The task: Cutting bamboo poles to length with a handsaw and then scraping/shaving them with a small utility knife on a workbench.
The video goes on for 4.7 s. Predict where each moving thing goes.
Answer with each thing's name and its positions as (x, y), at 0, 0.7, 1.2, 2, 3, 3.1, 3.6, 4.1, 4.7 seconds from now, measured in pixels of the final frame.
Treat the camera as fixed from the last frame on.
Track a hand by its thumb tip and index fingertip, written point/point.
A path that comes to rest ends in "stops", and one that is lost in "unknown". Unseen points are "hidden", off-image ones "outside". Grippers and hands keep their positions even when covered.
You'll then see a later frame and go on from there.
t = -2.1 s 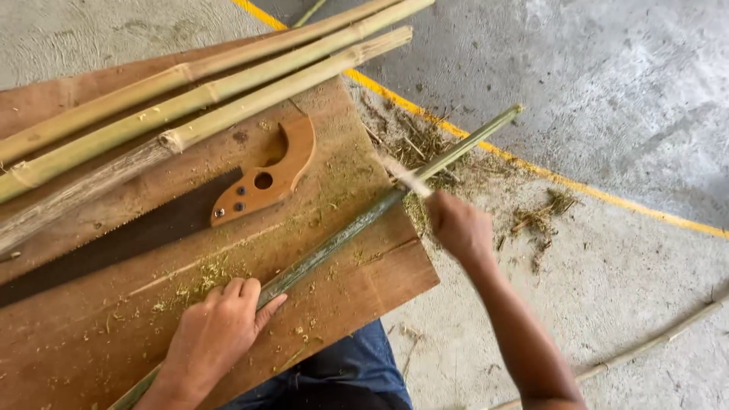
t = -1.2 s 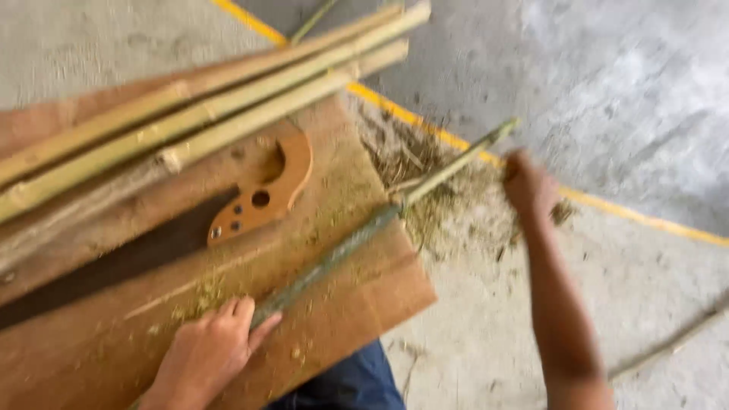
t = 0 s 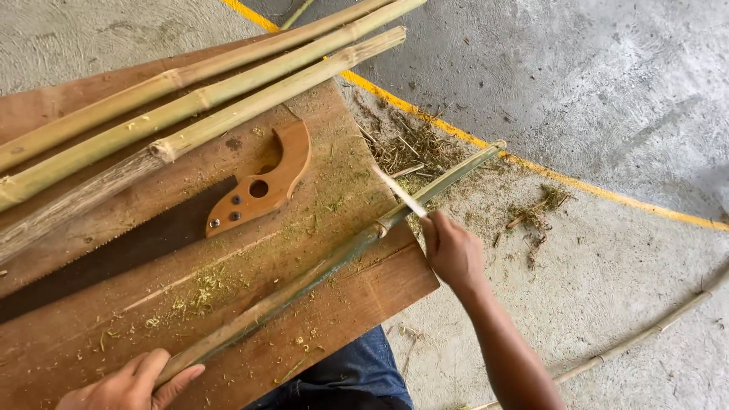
thin green bamboo pole: (326, 269) (333, 259) (337, 261) (332, 251) (335, 261) (334, 248) (336, 251) stops
small utility knife: (418, 210) (451, 192) (421, 214) (477, 149) (450, 188) (413, 203) (442, 176) (477, 155) (465, 157)
left hand: (192, 371)/(159, 379) (212, 360)/(180, 367) (219, 359)/(184, 361) (219, 356)/(181, 366) (206, 356)/(189, 352) (207, 352)/(192, 347) (219, 359)/(190, 370) (224, 364)/(196, 373) (223, 365)/(190, 377)
right hand: (426, 218)/(432, 227) (452, 212)/(455, 225) (456, 207)/(457, 224) (472, 170)/(477, 189) (458, 197)/(462, 208) (428, 216)/(434, 222) (465, 188)/(471, 196) (471, 179)/(475, 194) (474, 183)/(481, 192)

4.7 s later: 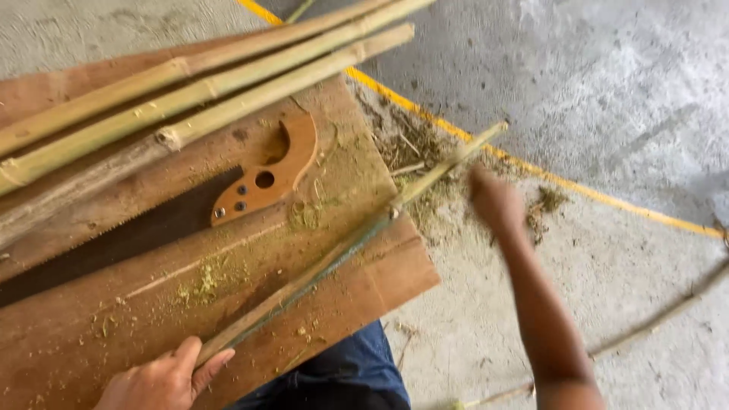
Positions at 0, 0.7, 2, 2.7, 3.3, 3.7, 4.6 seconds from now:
thin green bamboo pole: (339, 253) (336, 250) (330, 262) (327, 276) hidden hidden (327, 256)
small utility knife: (467, 159) (415, 196) (507, 155) (497, 161) (420, 209) (459, 184) (494, 174)
left hand: (222, 358)/(188, 369) (211, 347)/(198, 372) (193, 370)/(182, 368) (188, 390)/(161, 384) unknown
right hand: (476, 186)/(482, 194) (434, 200)/(442, 211) (509, 160)/(513, 178) (503, 166)/(506, 180) (452, 212)/(459, 207) (478, 202)/(479, 190) (494, 189)/(496, 182)

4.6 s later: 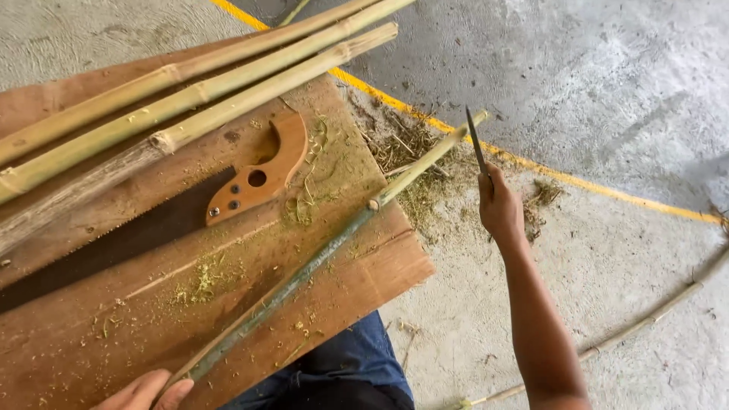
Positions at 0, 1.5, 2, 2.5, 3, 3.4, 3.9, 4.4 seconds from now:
thin green bamboo pole: (323, 253) (331, 246) (333, 247) (329, 237) (325, 242) (333, 253) (324, 237) (323, 234)
small utility knife: (482, 163) (472, 144) (465, 146) (485, 132) (493, 149) (502, 165) (426, 178) (494, 130)
left hand: (187, 379)/(178, 383) (206, 374)/(181, 372) (198, 368)/(177, 369) (193, 357)/(176, 344) (182, 356)/(168, 346) (184, 356)/(170, 348) (176, 355)/(175, 374) (182, 357)/(170, 382)
right hand: (483, 178)/(484, 171) (466, 169)/(477, 164) (469, 163)/(479, 161) (481, 152)/(487, 155) (481, 160)/(487, 162) (503, 171)/(509, 173) (447, 187)/(452, 187) (486, 160)/(492, 154)

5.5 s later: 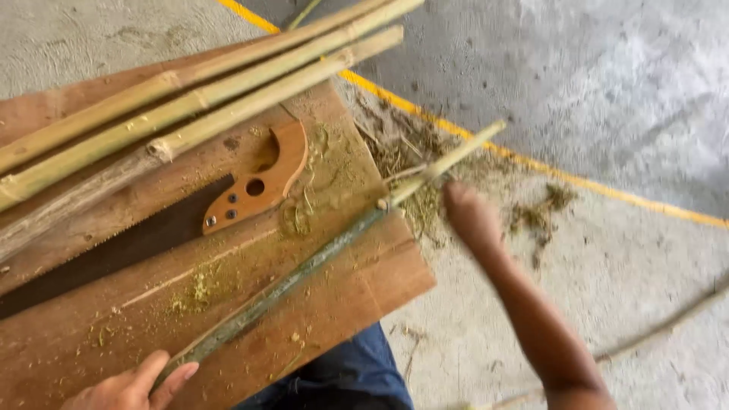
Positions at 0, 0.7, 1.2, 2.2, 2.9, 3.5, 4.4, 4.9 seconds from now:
small utility knife: (440, 178) (518, 149) (464, 167) (494, 136) (510, 133) (480, 154) (483, 144) (467, 173)
left hand: (176, 379)/(156, 357) (177, 370)/(151, 370) (172, 379)/(149, 379) (183, 373)/(155, 376) (184, 387)/(159, 381) (183, 379)/(162, 372) (183, 372)/(152, 367) (171, 369)/(165, 348)
right hand: (460, 188)/(467, 181) (513, 163)/(519, 171) (468, 183)/(474, 190) (490, 163)/(498, 169) (495, 167)/(503, 159) (480, 169)/(486, 177) (493, 162)/(503, 154) (470, 190)/(480, 196)

